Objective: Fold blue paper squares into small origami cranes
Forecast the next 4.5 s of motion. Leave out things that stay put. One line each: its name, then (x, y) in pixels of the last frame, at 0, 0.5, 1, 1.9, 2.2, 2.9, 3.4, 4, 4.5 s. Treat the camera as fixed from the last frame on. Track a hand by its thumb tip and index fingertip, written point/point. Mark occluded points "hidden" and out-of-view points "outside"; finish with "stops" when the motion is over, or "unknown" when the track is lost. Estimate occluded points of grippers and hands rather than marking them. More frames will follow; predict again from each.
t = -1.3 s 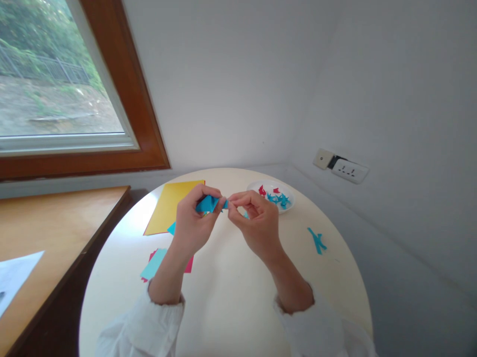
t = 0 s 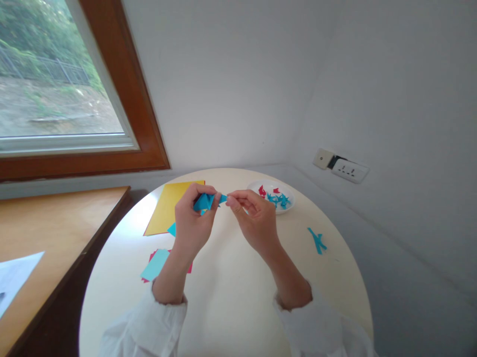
folded blue origami paper: (208, 201) (210, 201) (211, 199) (229, 190) (230, 188) (233, 190) (233, 191) (231, 193) (227, 193)
left hand: (220, 194)/(215, 196) (222, 195)/(216, 195) (221, 196)/(213, 189) (223, 198)/(223, 195) (222, 198)/(221, 194) (232, 197)/(225, 189) (234, 197)/(230, 194) (230, 198)/(227, 195) (224, 198)/(218, 191)
right hand: (229, 198)/(226, 200) (229, 198)/(228, 203) (230, 198)/(227, 202) (238, 194)/(236, 197) (236, 194)/(235, 195) (238, 196)/(235, 198) (236, 198)/(230, 194) (239, 200)/(223, 195) (233, 203)/(220, 193)

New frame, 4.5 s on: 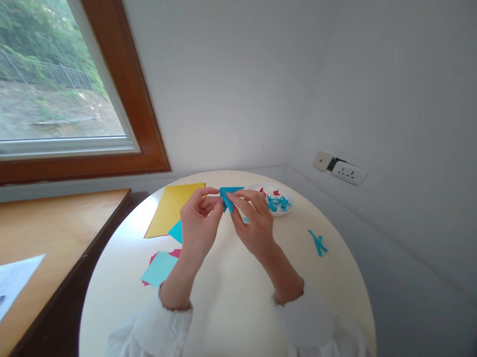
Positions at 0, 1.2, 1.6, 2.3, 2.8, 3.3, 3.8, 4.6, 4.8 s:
folded blue origami paper: (228, 195) (231, 213) (232, 203) (230, 201) (229, 201) (230, 204) stops
left hand: (225, 201)/(219, 194) (229, 212)/(219, 201) (226, 201)/(225, 205) (229, 202)/(226, 204) (226, 202)/(223, 206) (228, 205)/(225, 208) (231, 207)/(226, 214) stops
right hand: (234, 205)/(221, 195) (231, 206)/(235, 209) (235, 199)/(237, 202) (232, 201)/(236, 200) (232, 199)/(234, 200) (231, 198)/(232, 200) (235, 197)/(235, 202) (232, 198)/(232, 206) (231, 198)/(231, 206)

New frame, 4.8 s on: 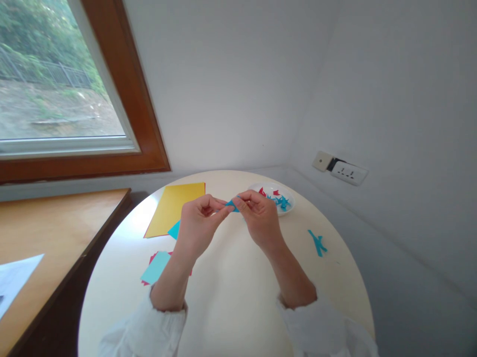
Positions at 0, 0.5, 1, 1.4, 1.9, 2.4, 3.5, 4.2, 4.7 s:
folded blue origami paper: (233, 205) (233, 206) (232, 203) (226, 237) (231, 255) (230, 255) (237, 262) (230, 265) (231, 262)
left hand: (233, 206)/(226, 214) (235, 206)/(224, 203) (226, 203)/(227, 212) (224, 227)/(222, 236) (233, 253)/(228, 266) (232, 253)/(221, 267) (236, 262)/(231, 279) (231, 254)/(229, 262) (230, 254)/(227, 260)
right hand: (233, 198)/(233, 205) (234, 198)/(234, 206) (232, 198)/(229, 206) (225, 235)/(230, 242) (231, 257)/(238, 263) (233, 253)/(237, 264) (235, 253)/(238, 259) (232, 259)/(235, 264) (229, 263)/(235, 268)

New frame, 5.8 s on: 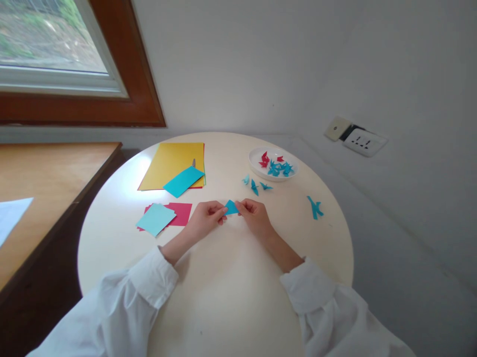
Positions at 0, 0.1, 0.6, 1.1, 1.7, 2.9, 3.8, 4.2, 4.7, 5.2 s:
left hand: (231, 208)/(226, 217) (231, 209)/(228, 211) (234, 214)/(227, 202) (227, 212)/(229, 208) (227, 209)/(230, 211) (225, 208)/(227, 210) (233, 210)/(229, 210) (233, 212)/(230, 215) (233, 209)/(227, 212) (235, 209)/(227, 210)
right hand: (235, 202)/(240, 214) (236, 201)/(241, 214) (239, 198)/(245, 212) (237, 201)/(246, 215) (228, 209)/(235, 200) (231, 209)/(231, 207) (238, 206)/(238, 207) stops

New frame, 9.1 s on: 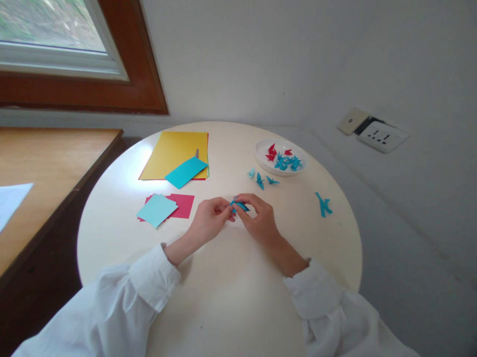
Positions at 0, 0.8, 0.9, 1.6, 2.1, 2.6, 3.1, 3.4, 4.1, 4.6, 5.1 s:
folded blue origami paper: (237, 205) (233, 204) (231, 204) (228, 204) (227, 204) (228, 203) (225, 204) (224, 206) (226, 206) stops
left hand: (236, 207)/(234, 213) (234, 204)/(229, 211) (233, 205)/(228, 210) (226, 201)/(227, 199) (230, 204)/(230, 202) (228, 205)/(231, 208) (234, 202)/(230, 206) (232, 202)/(228, 207) (230, 205)/(227, 207) (233, 203)/(228, 208) (234, 204)/(227, 208)

